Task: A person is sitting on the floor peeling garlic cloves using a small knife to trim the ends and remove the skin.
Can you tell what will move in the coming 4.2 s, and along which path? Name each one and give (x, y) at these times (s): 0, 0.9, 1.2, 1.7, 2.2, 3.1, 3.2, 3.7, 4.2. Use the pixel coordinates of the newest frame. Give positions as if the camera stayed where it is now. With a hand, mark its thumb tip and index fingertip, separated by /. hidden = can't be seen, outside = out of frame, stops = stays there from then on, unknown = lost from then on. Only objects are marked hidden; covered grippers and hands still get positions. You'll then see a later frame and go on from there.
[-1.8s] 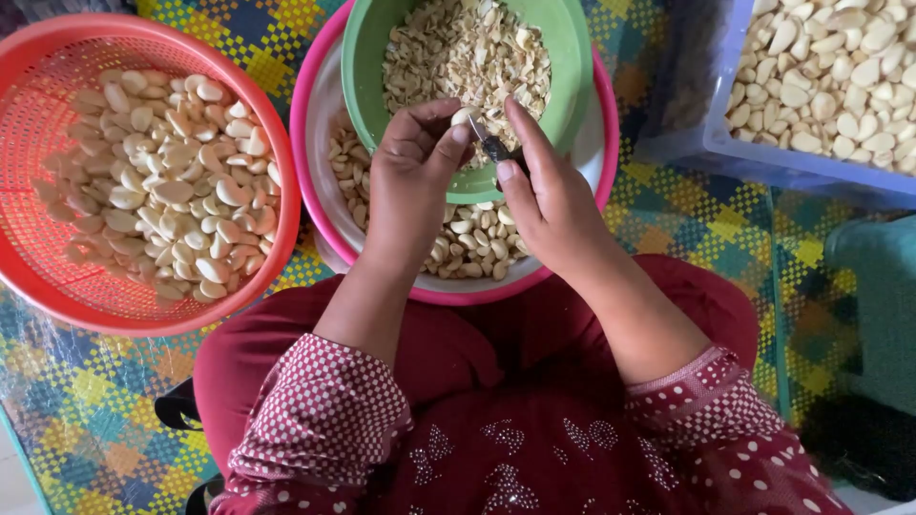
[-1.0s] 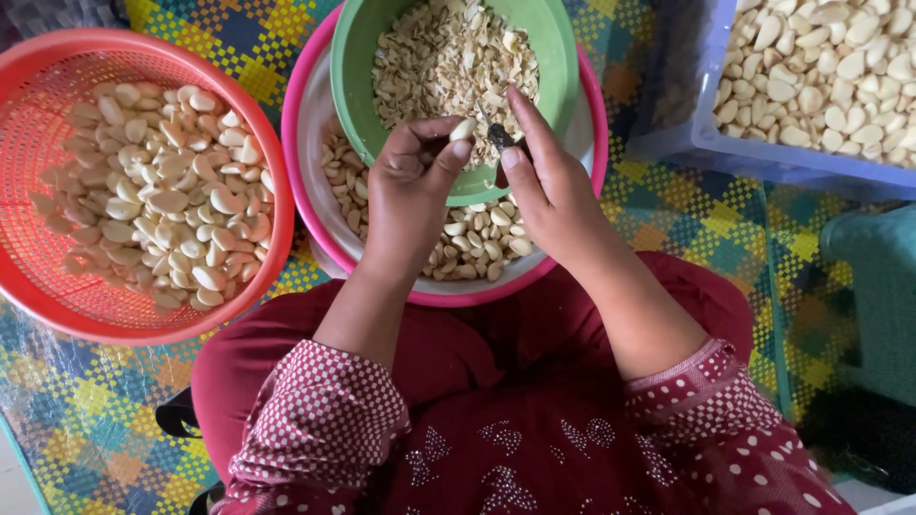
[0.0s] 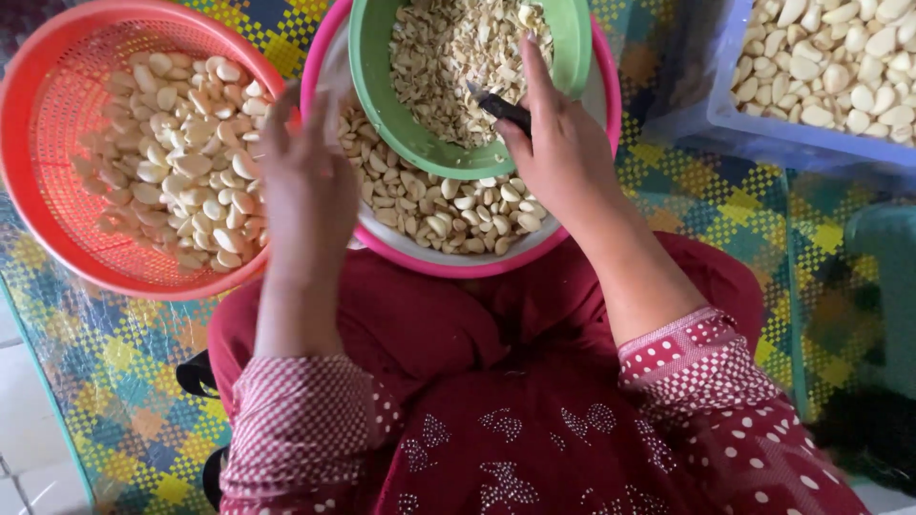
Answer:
small black-handled knife: (497, 106) (562, 63) (568, 53) (494, 126) (496, 126) (526, 104) (521, 109) (496, 124) (492, 133)
garlic clove: hidden hidden (520, 158) (457, 96) (465, 100) (455, 99) (457, 101) stops
left hand: (326, 155)/(328, 86) (521, 229)/(528, 216) (517, 178)/(517, 131) (462, 117)/(455, 73) (467, 117)/(460, 89) (446, 108)/(449, 78) (442, 106)/(449, 92) (458, 120)/(461, 89) (460, 117)/(460, 92)
right hand: (507, 121)/(530, 40) (571, 89)/(596, 17) (576, 76)/(581, 20) (506, 147)/(506, 89) (506, 146)/(509, 82) (536, 119)/(541, 62) (530, 124)/(534, 67) (506, 144)/(509, 81) (502, 150)/(508, 85)

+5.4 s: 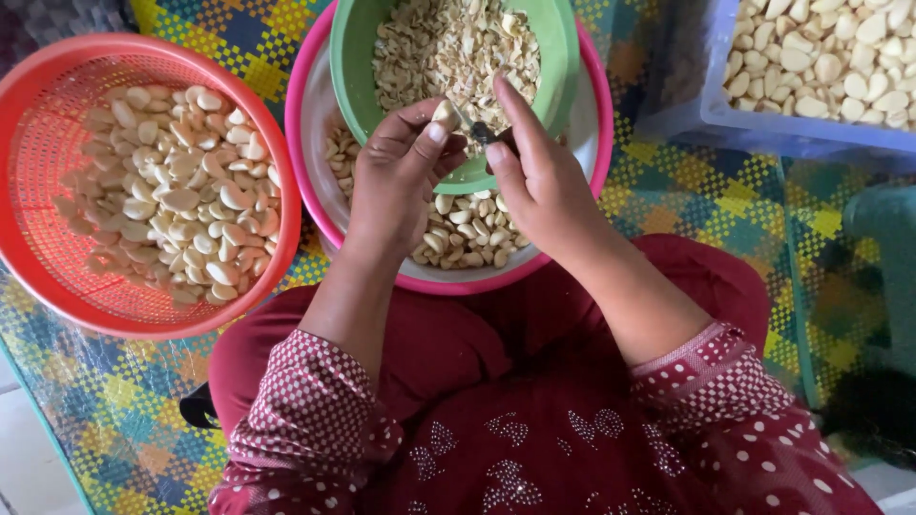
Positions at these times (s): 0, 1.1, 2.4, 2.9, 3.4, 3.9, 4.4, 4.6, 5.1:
small black-handled knife: (481, 133) (471, 152) (481, 153) (481, 158) (493, 160) stops
garlic clove: (445, 114) (442, 119) (442, 122) (445, 126) (449, 147) (451, 157) (446, 135) stops
left hand: (437, 130)/(443, 107) (446, 139)/(428, 110) (431, 132)/(442, 110) (434, 136)/(445, 114) (432, 140)/(454, 130) (446, 169)/(463, 161) (448, 149)/(463, 127) (449, 153)/(462, 132) (447, 155)/(459, 137)
right hand: (494, 153)/(503, 80) (484, 173)/(482, 99) (490, 173)/(505, 97) (491, 177)/(505, 100) (507, 175)/(508, 97) (508, 175)/(502, 91) (500, 175)/(493, 95) (502, 177)/(499, 97) (503, 175)/(502, 94)

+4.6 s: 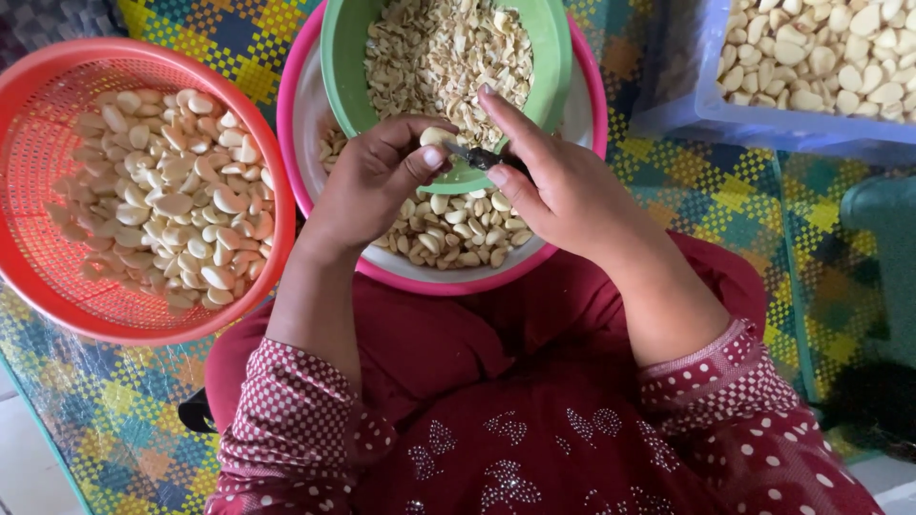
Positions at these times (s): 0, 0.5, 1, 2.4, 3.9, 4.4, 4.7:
small black-handled knife: (482, 157) (481, 154) (481, 156) (513, 110) (474, 136) (477, 126) (499, 98)
garlic clove: hidden hidden hidden hidden (449, 114) (454, 123) (466, 130)
left hand: (441, 153)/(454, 131) (439, 155)/(451, 137) (437, 155)/(450, 137) (513, 217)/(516, 200) (447, 130)/(443, 109) (456, 136)/(447, 118) (465, 148)/(461, 126)
right hand: (496, 176)/(490, 95) (496, 174)/(492, 92) (496, 174)/(492, 92) (519, 126)/(536, 39) (488, 158)/(490, 81) (488, 148)/(497, 69) (513, 121)/(520, 48)

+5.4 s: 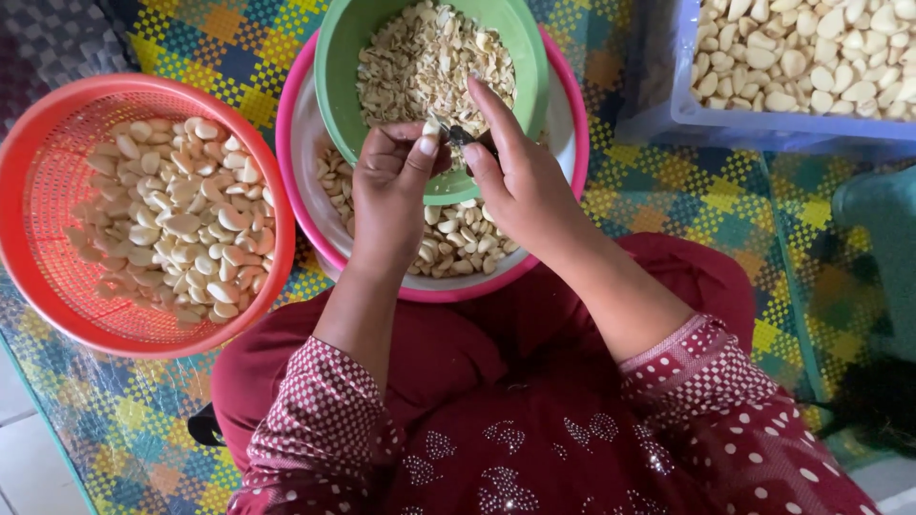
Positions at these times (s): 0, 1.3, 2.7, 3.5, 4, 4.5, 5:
small black-handled knife: (459, 136) (464, 136) (473, 127) (464, 146) (452, 158) stops
left hand: (430, 143)/(428, 131) (415, 139)/(420, 119) (412, 143)/(421, 128) (409, 146)/(411, 113) (419, 152)/(414, 117) stops
right hand: (473, 154)/(475, 84) (478, 153)/(476, 84) (484, 143)/(487, 77) (478, 163)/(465, 101) (465, 181)/(463, 102) (467, 179)/(469, 97) (464, 186)/(468, 104)

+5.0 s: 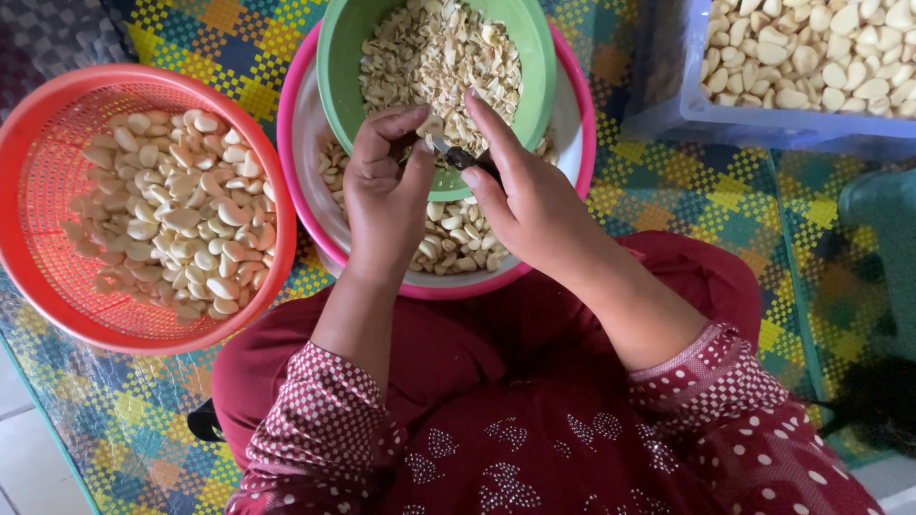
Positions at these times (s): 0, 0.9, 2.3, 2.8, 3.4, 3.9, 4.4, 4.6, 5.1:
small black-handled knife: (459, 157) (459, 160) (472, 153) (467, 168) (465, 175) (473, 177) (480, 159) (470, 161) (475, 150)
garlic clove: (431, 129) (430, 130) (433, 128) (429, 141) (429, 146) (428, 150) (419, 140) (432, 144) (423, 125)
left hand: (427, 151)/(422, 117) (426, 156)/(423, 119) (436, 161)/(427, 99) (413, 141)/(444, 121) (412, 138)/(421, 133) (414, 144)/(419, 139) (401, 125)/(412, 132) (419, 135)/(425, 135) (414, 129)/(412, 102)
right hand: (471, 182)/(476, 97) (471, 184)/(473, 98) (488, 175)/(491, 94) (483, 184)/(477, 107) (479, 195)/(468, 113) (491, 191)/(477, 113) (494, 178)/(483, 105) (484, 178)/(474, 103) (486, 165)/(485, 90)

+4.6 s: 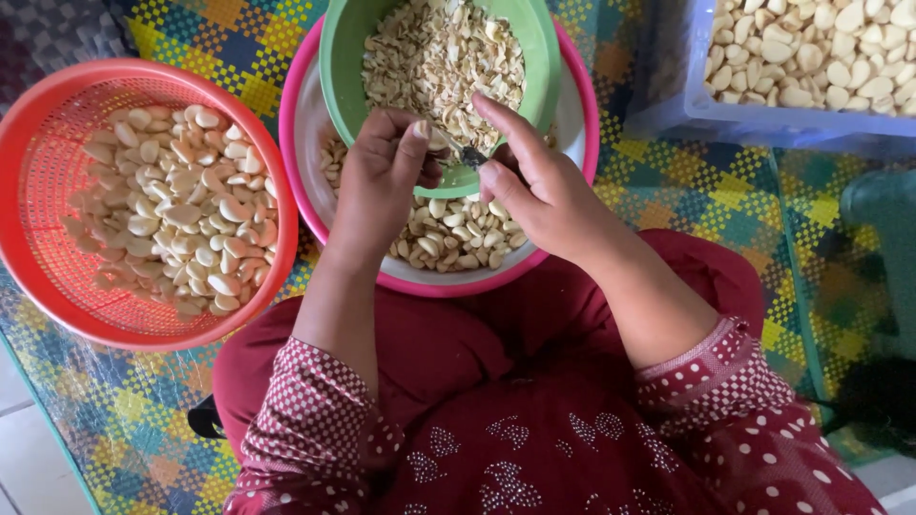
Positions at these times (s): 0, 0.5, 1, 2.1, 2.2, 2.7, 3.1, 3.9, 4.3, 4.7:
small black-handled knife: (472, 157) (477, 147) (541, 90) (531, 91) (520, 95) (503, 118) (508, 115) (552, 70) (566, 66) (540, 87)
garlic clove: (434, 140) (425, 121) hidden hidden hidden hidden hidden hidden hidden hidden
garlic clove: hidden hidden hidden hidden (445, 168) (434, 127) (405, 125) hidden hidden hidden
garlic clove: hidden hidden hidden hidden hidden hidden hidden hidden (511, 164) (457, 123)
left hand: (421, 132)/(427, 131) (416, 125)/(414, 98) (204, 173)/(191, 121) (459, 194)/(450, 178) (447, 184)/(441, 156) (422, 138)/(433, 102) (389, 128)/(404, 95) (519, 210)/(517, 207) (495, 172)/(513, 147) (451, 139)/(450, 90)
right hand: (485, 174)/(476, 99) (488, 162)/(487, 86) (551, 104)/(567, 37) (540, 106)/(547, 44) (530, 112)/(529, 49) (512, 132)/(508, 67) (520, 132)/(517, 67) (561, 92)/(578, 19) (574, 83)/(593, 12) (550, 106)/(557, 35)

